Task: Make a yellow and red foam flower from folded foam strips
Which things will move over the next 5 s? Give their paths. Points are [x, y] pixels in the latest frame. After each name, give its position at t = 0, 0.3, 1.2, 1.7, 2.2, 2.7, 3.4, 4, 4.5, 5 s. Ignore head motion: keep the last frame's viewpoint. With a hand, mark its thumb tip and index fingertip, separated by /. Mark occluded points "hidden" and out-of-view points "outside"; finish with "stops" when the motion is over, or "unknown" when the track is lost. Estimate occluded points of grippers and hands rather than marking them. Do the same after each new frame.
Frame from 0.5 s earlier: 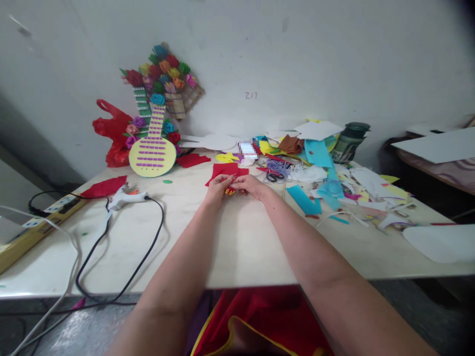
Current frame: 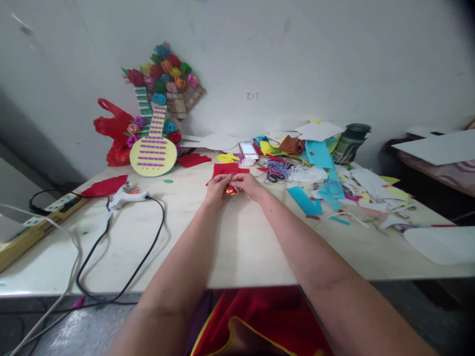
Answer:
folded red and yellow foam strips: [231, 189] [231, 185] [233, 182] [235, 193] [235, 198] [235, 199] [235, 199] [237, 196] [236, 196] [232, 196]
left hand: [233, 175]/[230, 179] [232, 175]/[230, 179] [229, 174]/[226, 177] [226, 170]/[223, 174] [218, 170]/[216, 168] [218, 167]/[214, 164] [229, 171]/[230, 167] [231, 191]/[230, 190] stops
right hand: [229, 184]/[232, 184] [229, 182]/[232, 183] [230, 179]/[232, 179] [229, 186]/[232, 185] [228, 192]/[230, 192] [227, 194]/[228, 194] [228, 192]/[231, 193] [232, 184]/[233, 187] stops

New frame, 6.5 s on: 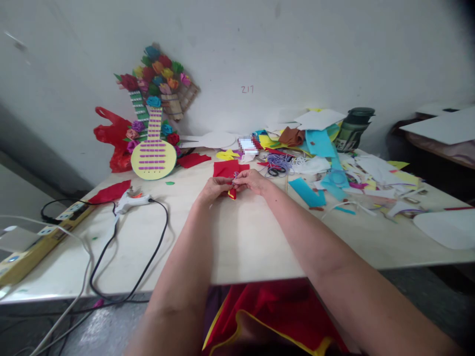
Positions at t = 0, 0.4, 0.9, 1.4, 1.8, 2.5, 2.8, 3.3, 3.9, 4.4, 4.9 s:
folded red and yellow foam strips: [232, 192] [231, 192] [231, 190] [230, 189] [232, 184] [232, 184] [226, 183] [228, 176] [239, 176] [239, 182] [229, 187]
length of pale purple string: [235, 177] [235, 178] [233, 177] [232, 176] [232, 175] [230, 176] stops
left hand: [235, 187]/[236, 182] [234, 187]/[235, 183] [234, 185]/[234, 184] [232, 184]/[232, 182] [231, 182]/[231, 183] [229, 175]/[226, 179] [220, 173]/[218, 176] [221, 174]/[219, 179] [225, 169]/[224, 178] stops
right hand: [232, 182]/[236, 181] [233, 184]/[236, 181] [234, 182]/[232, 182] [233, 179]/[230, 182] [235, 180]/[231, 182] [232, 177]/[233, 182] [232, 177]/[231, 180] [229, 171]/[234, 172] [233, 169]/[241, 172] [231, 172]/[239, 174] [225, 179]/[232, 180]

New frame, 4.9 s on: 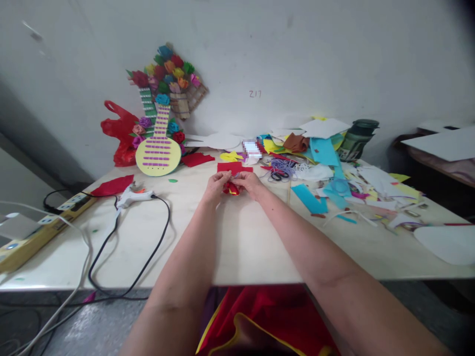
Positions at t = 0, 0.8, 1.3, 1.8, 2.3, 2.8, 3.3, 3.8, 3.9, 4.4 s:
folded red and yellow foam strips: [233, 188] [230, 187] [232, 184] [235, 180] [239, 183] [245, 190] [249, 193] [244, 186] stops
tangled bundle of purple string: [282, 167] [282, 167] [282, 167] [282, 167] [282, 167] [282, 167] [282, 167] [282, 167] [290, 164] [298, 159]
length of pale purple string: [232, 179] [234, 176] [236, 175] [238, 176] [239, 176] [244, 179] [246, 185] [239, 178] stops
left hand: [233, 173]/[230, 179] [233, 176]/[230, 173] [240, 182]/[236, 173] [238, 182]/[237, 179] [240, 182]/[239, 183] [247, 188]/[243, 190] [252, 190]/[243, 194] [247, 183]/[237, 189] stops
right hand: [229, 180]/[236, 182] [231, 175]/[236, 181] [235, 172]/[240, 176] [238, 168]/[241, 172] [236, 170]/[238, 173] [242, 170]/[243, 173] [239, 174]/[240, 178] [265, 173]/[260, 166] [268, 172]/[263, 166] [295, 162]/[290, 161]

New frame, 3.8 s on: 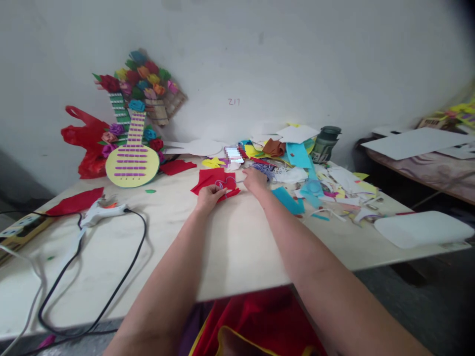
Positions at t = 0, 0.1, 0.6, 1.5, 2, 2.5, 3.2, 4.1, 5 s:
folded red and yellow foam strips: [226, 193] [227, 195] [228, 194] [228, 191] [218, 188] [218, 188] [214, 186] [215, 182] [221, 189]
black-handled scissors: [257, 180] [257, 180] [257, 180] [253, 185] [250, 187] [250, 187] [249, 186] [249, 173] [230, 175]
tangled bundle of purple string: [264, 170] [268, 169] [276, 164] [271, 166] [267, 168] [267, 168] [265, 172] stops
length of pale purple string: [220, 185] [220, 184] [223, 186] [223, 184] [217, 179] [217, 179] [212, 180] [216, 183] [216, 179]
left hand: [228, 190]/[220, 196] [228, 191]/[220, 197] [227, 190]/[220, 198] [227, 188]/[220, 196] [219, 183]/[214, 188] [220, 184]/[217, 188] [214, 181]/[211, 186] [213, 179]/[208, 182] [220, 178]/[220, 180]
right hand: [247, 178]/[242, 172] [249, 177]/[245, 172] [274, 167]/[270, 166] unknown

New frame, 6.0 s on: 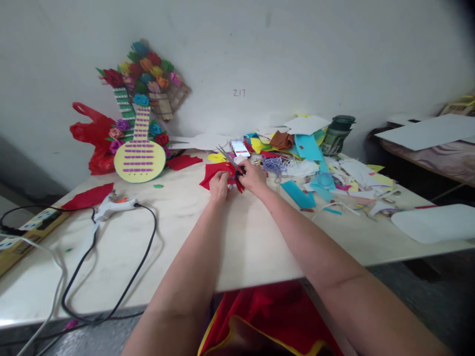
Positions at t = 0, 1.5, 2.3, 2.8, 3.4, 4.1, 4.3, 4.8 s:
folded red and yellow foam strips: hidden [230, 176] [218, 177] [218, 177] [220, 176] [222, 175] [223, 173] [227, 173]
black-handled scissors: [235, 166] [239, 169] [252, 180] [253, 182] [250, 184] [247, 183] [247, 182] [244, 179]
right hand: [238, 175]/[238, 166] [241, 175]/[241, 168] [250, 183]/[255, 186] [252, 188]/[255, 189] [249, 192]/[253, 190] [244, 188]/[252, 190] [243, 186]/[250, 188] [241, 180]/[245, 185]

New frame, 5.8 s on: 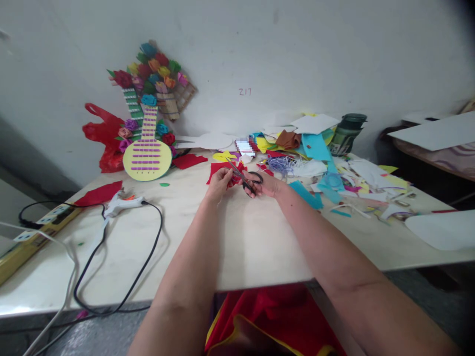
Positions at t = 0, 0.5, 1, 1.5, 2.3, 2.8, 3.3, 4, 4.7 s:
folded red and yellow foam strips: [236, 175] [232, 178] [232, 181] [231, 185] [239, 186] stops
black-handled scissors: [245, 179] [241, 176] [239, 176] [236, 177] [264, 168] [260, 180] stops
length of pale purple string: [232, 173] [229, 172] [228, 173] [227, 174] [227, 174] [228, 170] [233, 182] stops
right hand: [243, 172]/[241, 185] [238, 169]/[239, 182] [238, 170]/[238, 182] [234, 172]/[236, 182] [259, 169]/[256, 166] [263, 187]/[258, 182] [264, 182]/[264, 181] [276, 159]/[274, 163] [284, 160]/[281, 160]

